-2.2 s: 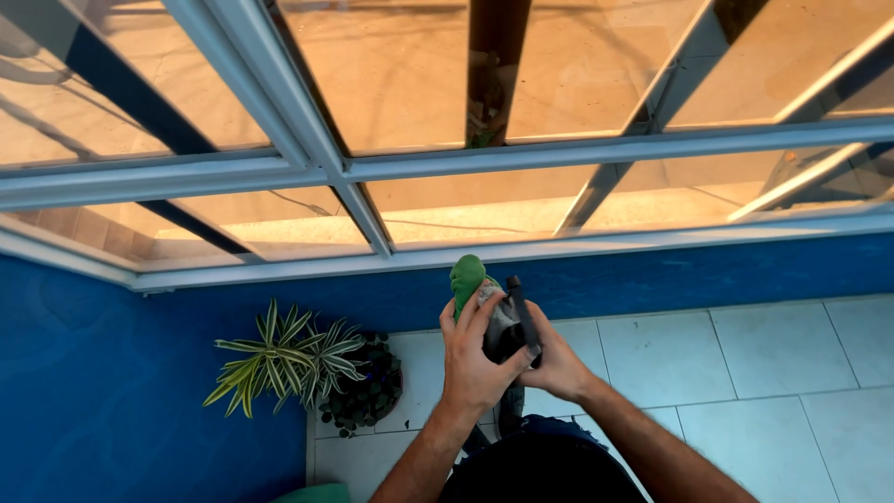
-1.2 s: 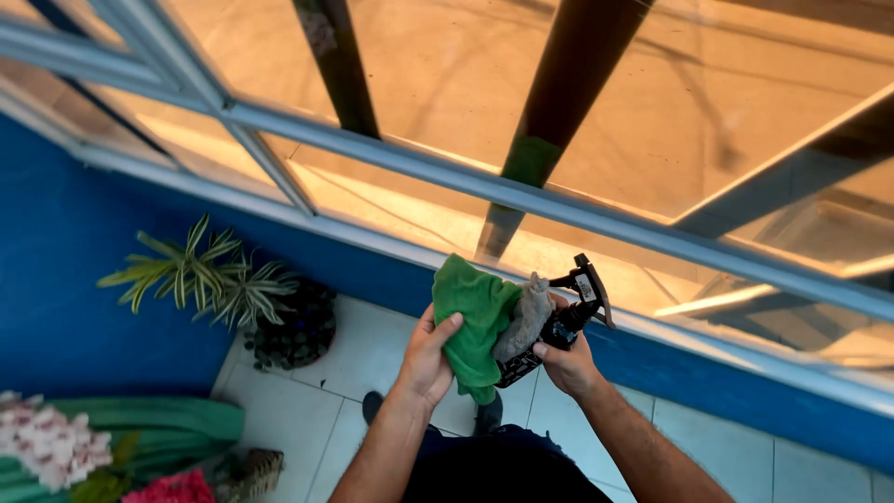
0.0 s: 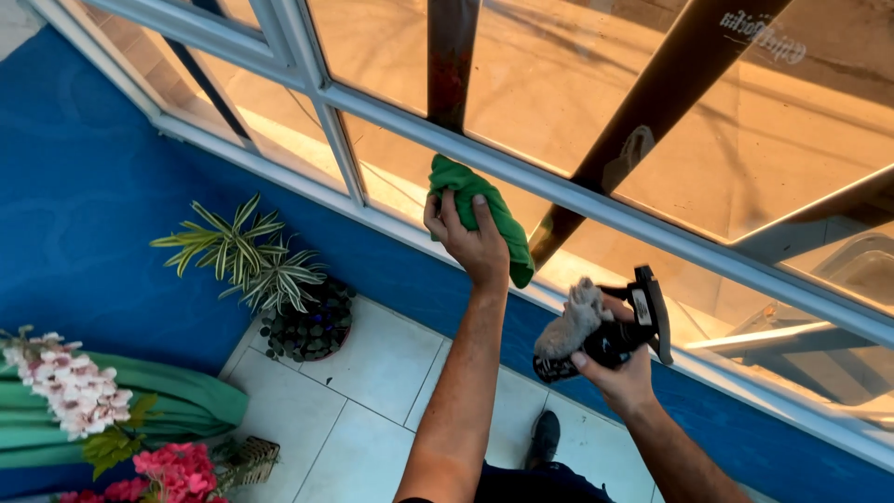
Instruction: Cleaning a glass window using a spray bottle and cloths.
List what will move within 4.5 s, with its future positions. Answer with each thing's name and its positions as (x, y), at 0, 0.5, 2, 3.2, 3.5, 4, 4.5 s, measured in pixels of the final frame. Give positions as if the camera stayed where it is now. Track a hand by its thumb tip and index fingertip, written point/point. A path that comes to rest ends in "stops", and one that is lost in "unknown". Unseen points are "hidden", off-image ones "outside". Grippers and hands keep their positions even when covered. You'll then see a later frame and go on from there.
green cloth: (482, 210) (542, 228) (404, 175) (486, 251) (398, 196) (442, 226) (392, 187)
black spray bottle with gray rag: (601, 333) (626, 321) (689, 325) (654, 314) (644, 310) (638, 309) (633, 307)
left hand: (479, 197)/(453, 180) (558, 219)/(536, 209) (387, 159)/(370, 155) (477, 247)/(459, 244) (383, 197)/(372, 197) (430, 220)/(422, 216) (366, 176)/(354, 173)
right hand: (575, 359)/(593, 298) (606, 355)/(606, 292) (657, 361)/(673, 286) (628, 353)/(635, 278) (618, 347)/(618, 268) stops

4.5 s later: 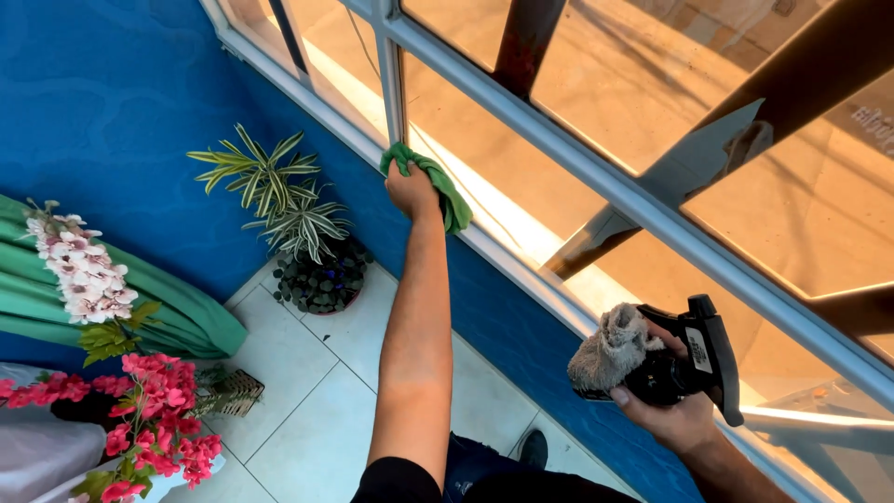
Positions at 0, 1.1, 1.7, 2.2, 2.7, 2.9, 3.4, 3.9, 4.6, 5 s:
green cloth: (430, 177) (428, 166) (404, 107) (536, 196) (508, 175) (445, 155) (515, 257) (438, 405) outside outside
black spray bottle with gray rag: (647, 363) (658, 373) (661, 375) (691, 359) (710, 368) (697, 370) (668, 371) (513, 389) outside (43, 450)
left hand: (408, 161)/(397, 155) (406, 149)/(386, 140) (396, 99)/(372, 75) (549, 211)/(531, 183) (510, 169)/(487, 147) (435, 141)/(418, 125) (511, 248)/(494, 233) (423, 395)/(408, 376) outside outside
right hand: (619, 393)/(640, 326) (633, 402)/(651, 336) (635, 410)/(646, 337) (657, 394)/(684, 323) (667, 399)/(698, 322) (659, 402)/(682, 328) (641, 403)/(654, 337) (499, 430)/(492, 352) outside/(129, 487) (55, 487)/(17, 433)

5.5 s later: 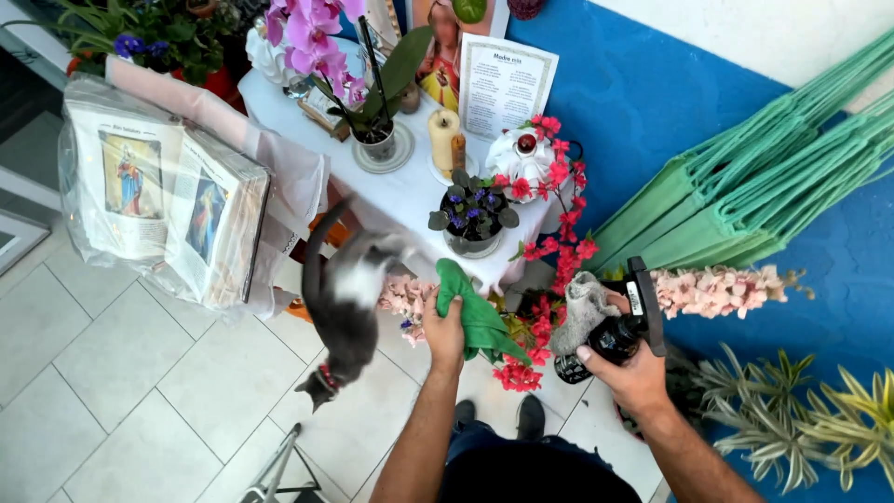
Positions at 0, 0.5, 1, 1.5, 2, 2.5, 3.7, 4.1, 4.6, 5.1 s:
green cloth: (475, 316) (478, 309) (608, 416) outside outside outside outside outside outside outside
black spray bottle with gray rag: (605, 330) (573, 350) outside outside outside outside outside outside outside outside
left hand: (458, 294)/(449, 281) (474, 287)/(474, 272) (619, 388)/(625, 371) outside outside outside outside outside outside outside
right hand: (582, 352)/(609, 300) (541, 362)/(585, 328) outside outside outside outside outside outside outside outside

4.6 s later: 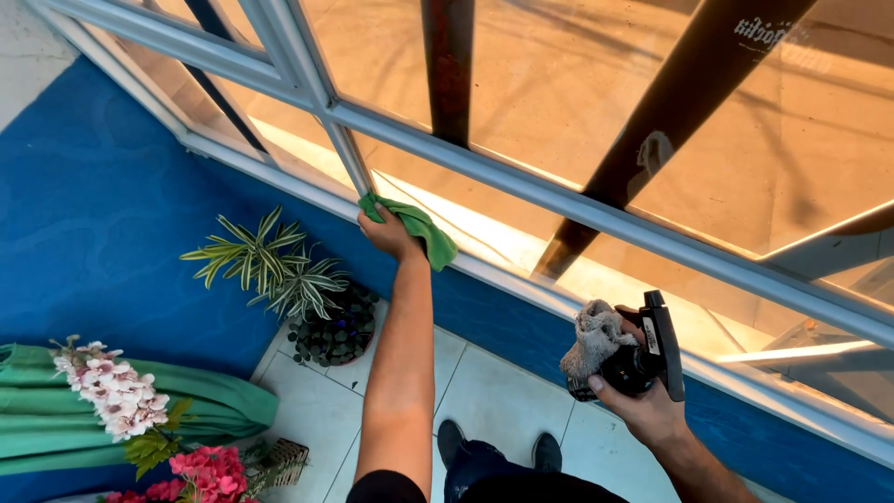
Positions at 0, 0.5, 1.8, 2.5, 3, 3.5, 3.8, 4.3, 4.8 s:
green cloth: (416, 226) (423, 208) (309, 186) (326, 163) (338, 180) (289, 136) (286, 134) (317, 149) (335, 192)
black spray bottle with gray rag: (619, 355) (542, 337) (414, 244) (402, 231) (418, 232) (401, 246) (418, 229) (418, 233) (408, 236)
left hand: (375, 204)/(366, 204) (413, 194)/(397, 180) (269, 162)/(260, 161) (296, 139)/(289, 131) (335, 164)/(329, 159) (273, 118)/(264, 112) (272, 115)/(264, 108) (335, 150)/(323, 128) (360, 200)/(352, 181)
right hand: (593, 382)/(613, 323) (519, 366)/(542, 309) (392, 273)/(412, 215) (377, 258)/(403, 206) (394, 259)/(421, 205) (380, 272)/(400, 216) (393, 257)/(417, 201) (396, 259)/(421, 205) (389, 262)/(409, 208)

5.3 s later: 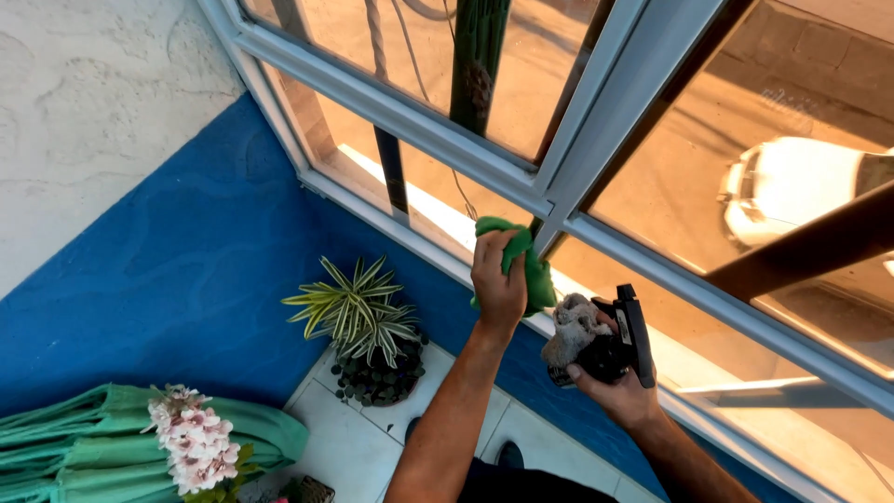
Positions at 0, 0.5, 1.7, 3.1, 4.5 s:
green cloth: (520, 260) (495, 286) (410, 182) (370, 188) (401, 210)
black spray bottle with gray rag: (596, 345) (606, 349) (550, 312) (506, 277) (519, 291)
left hand: (523, 251)/(520, 237) (493, 273)/(486, 265) (379, 147)/(370, 135) (334, 160)/(327, 166) (377, 190)/(373, 188)
right hand: (572, 370)/(593, 313) (584, 375)/(607, 313) (528, 340)/(547, 284) (484, 303)/(510, 248) (496, 316)/(522, 266)

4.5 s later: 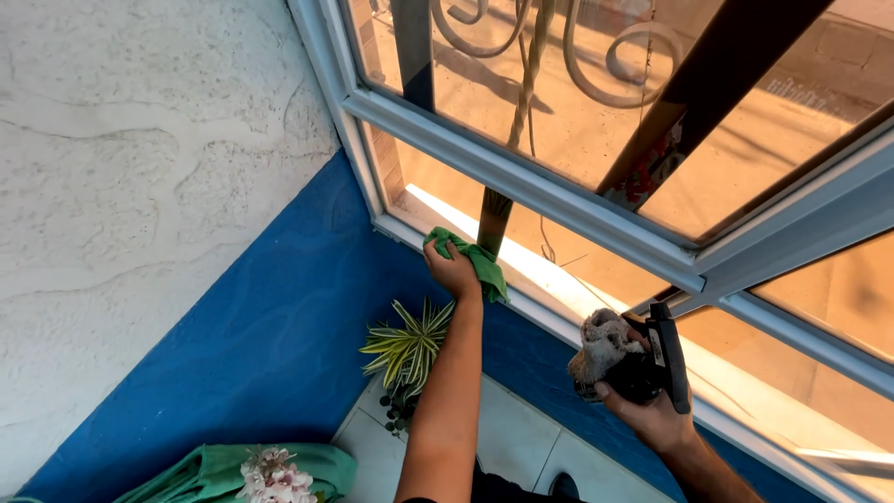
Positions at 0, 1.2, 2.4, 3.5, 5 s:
green cloth: (472, 260) (489, 283) (406, 251) (488, 271) (471, 232)
black spray bottle with gray rag: (624, 362) (610, 356) (632, 385) (597, 376) (662, 410)
left hand: (448, 240)/(442, 237) (464, 257)/(454, 253) (393, 235)/(387, 222) (472, 252)/(464, 241) (458, 215)/(442, 207)
right hand: (602, 390)/(624, 333) (588, 380)/(609, 322) (607, 409)/(634, 359) (573, 400)/(599, 347) (636, 430)/(669, 371)

